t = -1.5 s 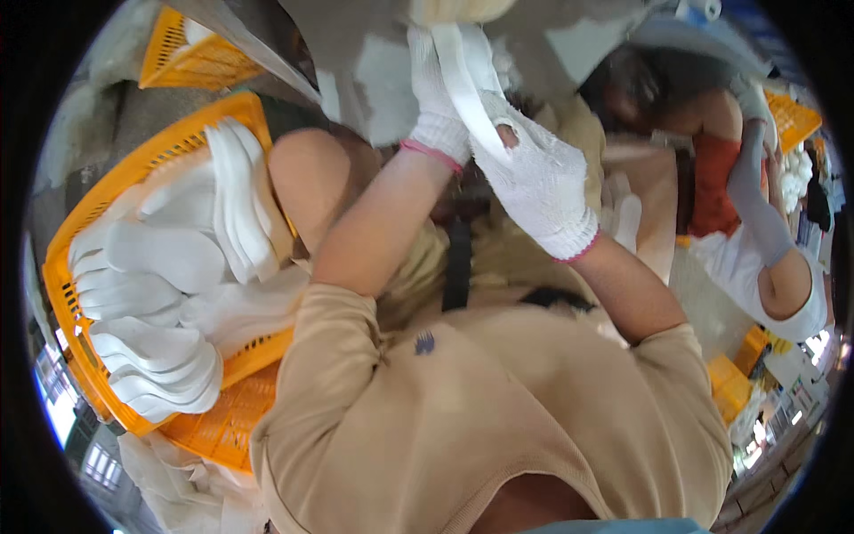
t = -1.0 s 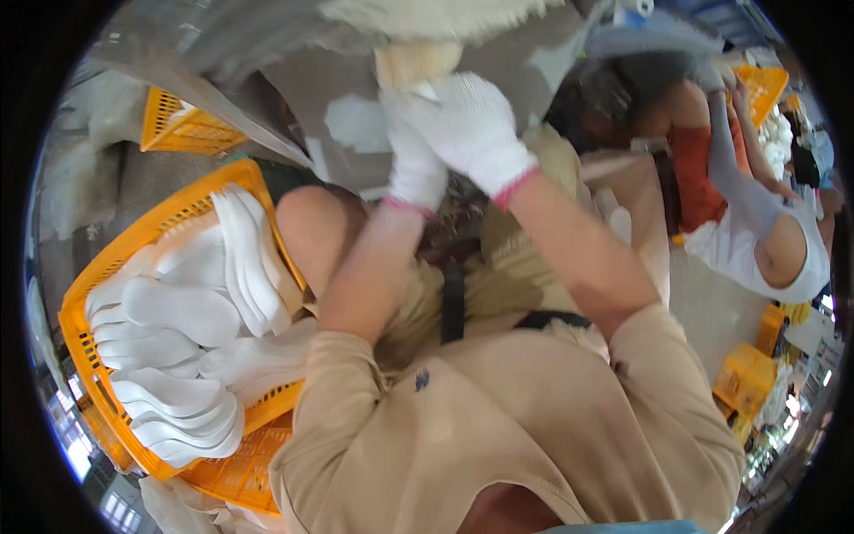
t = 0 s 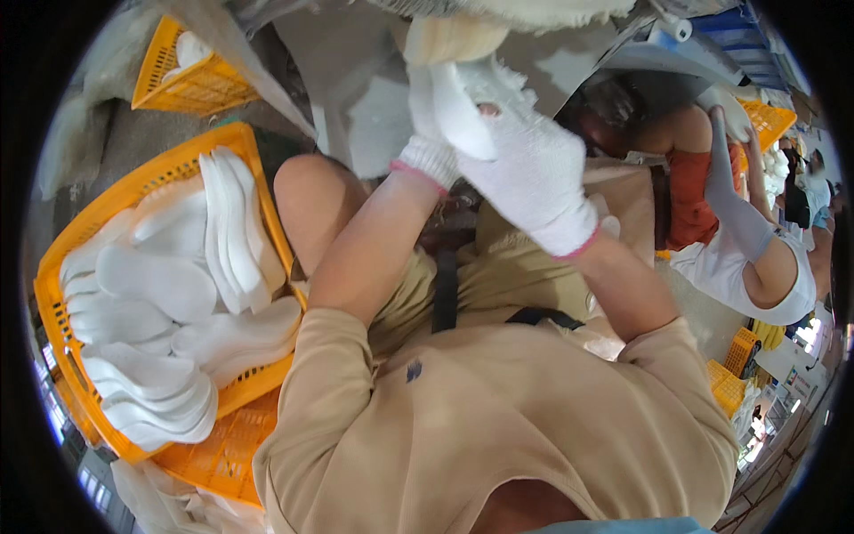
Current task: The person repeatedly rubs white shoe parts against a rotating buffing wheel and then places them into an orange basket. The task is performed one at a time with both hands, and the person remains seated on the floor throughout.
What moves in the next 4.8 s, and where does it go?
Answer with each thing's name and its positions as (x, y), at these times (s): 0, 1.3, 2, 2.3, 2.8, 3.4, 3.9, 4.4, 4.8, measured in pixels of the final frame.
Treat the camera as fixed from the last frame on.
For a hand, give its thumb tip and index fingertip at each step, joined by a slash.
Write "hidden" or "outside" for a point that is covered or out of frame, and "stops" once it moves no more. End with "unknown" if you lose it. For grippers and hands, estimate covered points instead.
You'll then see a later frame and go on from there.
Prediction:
white shoe sole: (460, 107) (451, 98) (467, 162) (491, 130) (525, 93) (462, 132) (490, 181) (533, 130) (561, 139)
left hand: (470, 69)/(485, 54) (406, 70)/(455, 62) (413, 68)/(431, 61) (435, 80)/(463, 66) (468, 42)/(493, 39) (423, 81)/(431, 72) (431, 74)/(466, 75) (489, 26)/(487, 32) (594, 128)/(566, 77)
right hand: (459, 123)/(467, 98) (426, 114)/(461, 88) (429, 130)/(435, 92) (475, 159)/(497, 118) (507, 39)/(519, 41) (429, 113)/(456, 86) (476, 142)/(481, 102) (529, 62)/(520, 46) (556, 100)/(544, 97)

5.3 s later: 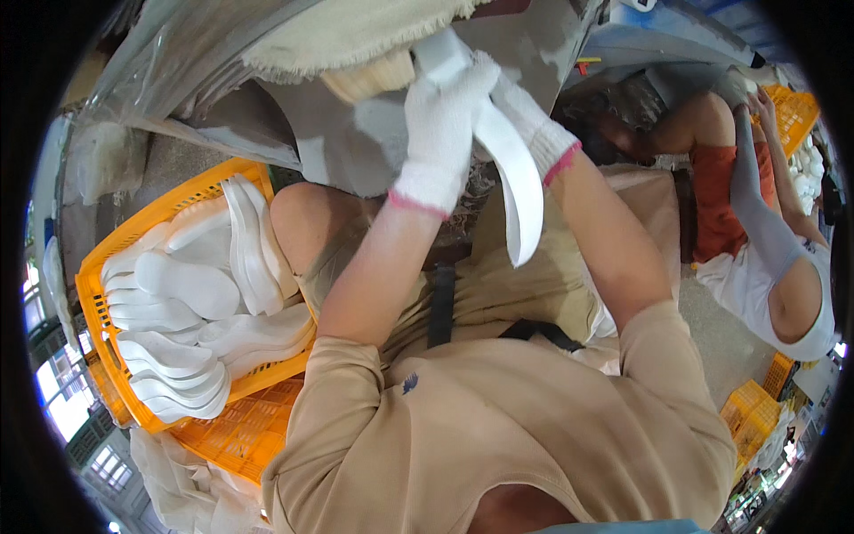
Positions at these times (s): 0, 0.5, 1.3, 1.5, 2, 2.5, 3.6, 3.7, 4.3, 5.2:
white shoe sole: (496, 136) (520, 136) (455, 175) (585, 166) hidden hidden hidden hidden hidden hidden
white shoe sole: (243, 247) (243, 247) (243, 247) (243, 247) (226, 250) (250, 266) (438, 100) (436, 112) (461, 66) (418, 111)
left hand: (492, 78)/(478, 58) (538, 117)/(517, 80) (386, 111)/(424, 117) (321, 212)/(312, 197) (253, 244)/(211, 238) (269, 294)/(270, 253) (413, 107)/(385, 99) (421, 119)/(400, 107) (441, 65)/(425, 64) (380, 82)/(415, 76)
right hand: (493, 63)/(460, 78) (526, 71)/(493, 80) (453, 216)/(464, 179) (602, 218)/(606, 200) (589, 230)/(594, 207) (495, 245)/(494, 210) (493, 47)/(501, 52) (485, 44)/(498, 49) (498, 49)/(522, 46) (420, 153)/(417, 132)

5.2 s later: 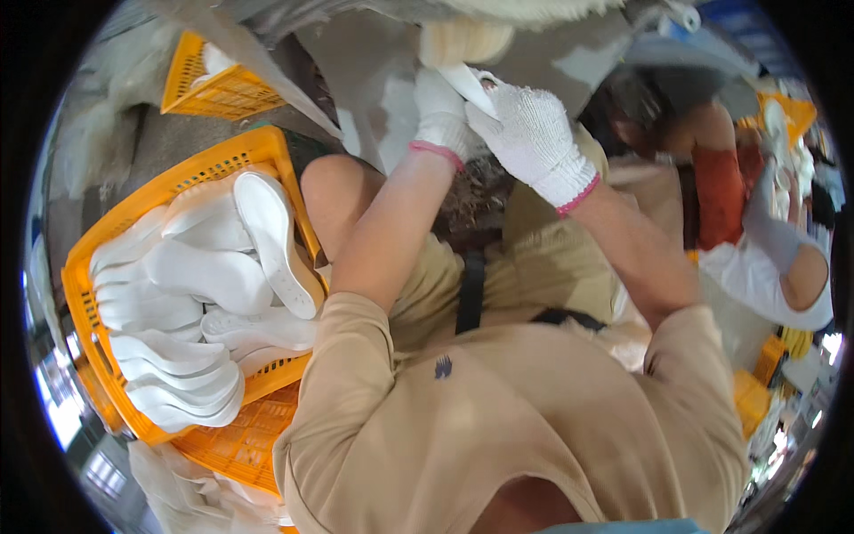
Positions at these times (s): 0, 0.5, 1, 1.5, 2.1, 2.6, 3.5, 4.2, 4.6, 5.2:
white shoe sole: (467, 91) (487, 169) (484, 139) (461, 99) (457, 95) (494, 180) (554, 128) (556, 102) (574, 140) (553, 114)
left hand: (425, 58)/(459, 57) (438, 61)/(480, 62) (448, 64)/(504, 64) (415, 67)/(443, 61) (410, 74)/(465, 64) (420, 79)/(471, 75) (502, 41)/(525, 47) (518, 41)/(524, 40) (615, 122)/(594, 77) (587, 86)/(557, 54)
right hand: (481, 130)/(478, 109) (454, 168)/(472, 122) (493, 201)/(503, 161) (444, 132)/(464, 103) (435, 110)/(470, 90) (457, 155)/(457, 107) (565, 88)/(559, 74) (564, 104)/(564, 70) (586, 76)/(554, 74) (545, 56)/(511, 56)

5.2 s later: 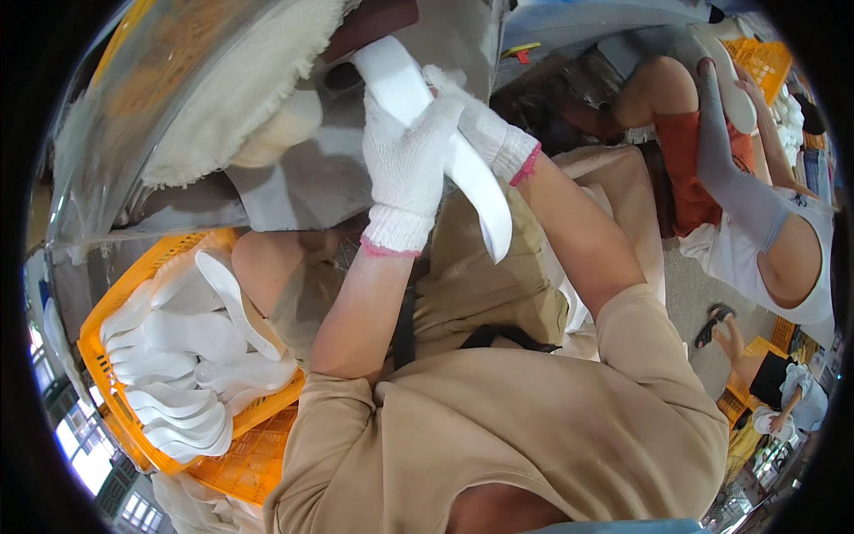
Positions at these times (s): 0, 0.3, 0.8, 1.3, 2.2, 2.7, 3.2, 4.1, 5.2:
white shoe sole: (440, 140) (439, 124) (409, 132) (374, 232) (366, 203) (419, 146) (417, 136) (340, 178) hidden
left hand: (448, 107)/(413, 79) (439, 77)/(414, 49) (450, 157)/(399, 113) (309, 148)/(339, 134) (360, 214)/(348, 152) (393, 100)/(390, 97) (383, 103)/(388, 99) (326, 179)/(326, 146) (241, 337)/(227, 296)
right hand: (423, 76)/(392, 87) (412, 54)/(376, 71) (421, 120)/(405, 119) (318, 198)/(333, 157) (364, 235)/(371, 174) (391, 77)/(406, 70) (375, 89)/(401, 71) (351, 224)/(356, 180) (390, 284)/(392, 205)

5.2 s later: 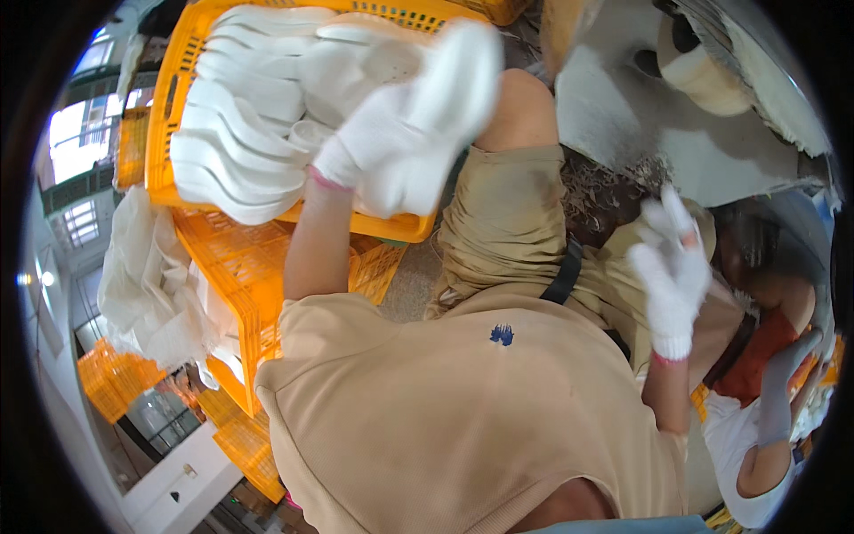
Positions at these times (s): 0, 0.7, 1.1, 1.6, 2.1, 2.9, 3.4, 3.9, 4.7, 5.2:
white shoe sole: (434, 117) (413, 85) (413, 85) (413, 85) hidden hidden hidden hidden hidden hidden
stack of white shoe soles: (237, 158) (237, 158) (250, 125) (275, 88) (397, 90) stops
white shoe sole: hidden hidden hidden hidden (310, 40) (715, 239) (747, 175) (693, 124) (726, 124) (716, 174)
left hand: (440, 135)/(452, 90) (292, 103)/(253, 61) (293, 107)/(232, 95) (308, 66)/(247, 78) (370, 73)/(345, 33) (722, 189)/(722, 187) (726, 115)/(735, 124) (656, 111)/(630, 73) (705, 109)/(693, 104) (727, 149)/(720, 146)
right hand: (646, 241)/(676, 194) (455, 121)/(461, 75) (483, 164)/(480, 139) (615, 248)/(616, 232) (621, 251)/(627, 233) (708, 310)/(737, 298) (755, 215)/(786, 203) (751, 144)/(748, 145) (753, 156)/(757, 158) (718, 214)/(738, 184)

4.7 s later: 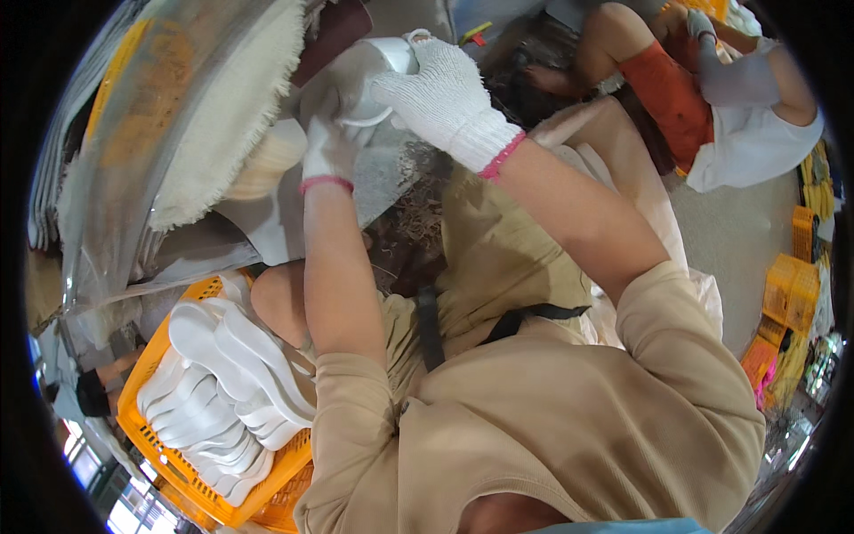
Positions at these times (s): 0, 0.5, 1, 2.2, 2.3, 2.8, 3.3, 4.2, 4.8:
white shoe sole: (363, 80) (416, 113) (324, 178) (349, 208) (361, 210) (344, 173) (334, 179) (394, 224) (438, 144)
left hand: (351, 91)/(351, 94) (388, 93)/(393, 89) (283, 161)/(316, 140) (281, 137)/(318, 108) (289, 143)/(328, 115) (300, 146)/(332, 119) (305, 156)/(326, 134) (303, 170)/(357, 142) (343, 85)/(375, 70)
right hand: (380, 80)/(400, 60) (424, 169)/(404, 120) (343, 215)/(343, 202) (295, 224)/(302, 196) (315, 236)/(321, 204) (334, 209)/(323, 176) (325, 223)/(333, 176) (362, 246)/(360, 189) (386, 123)/(383, 99)

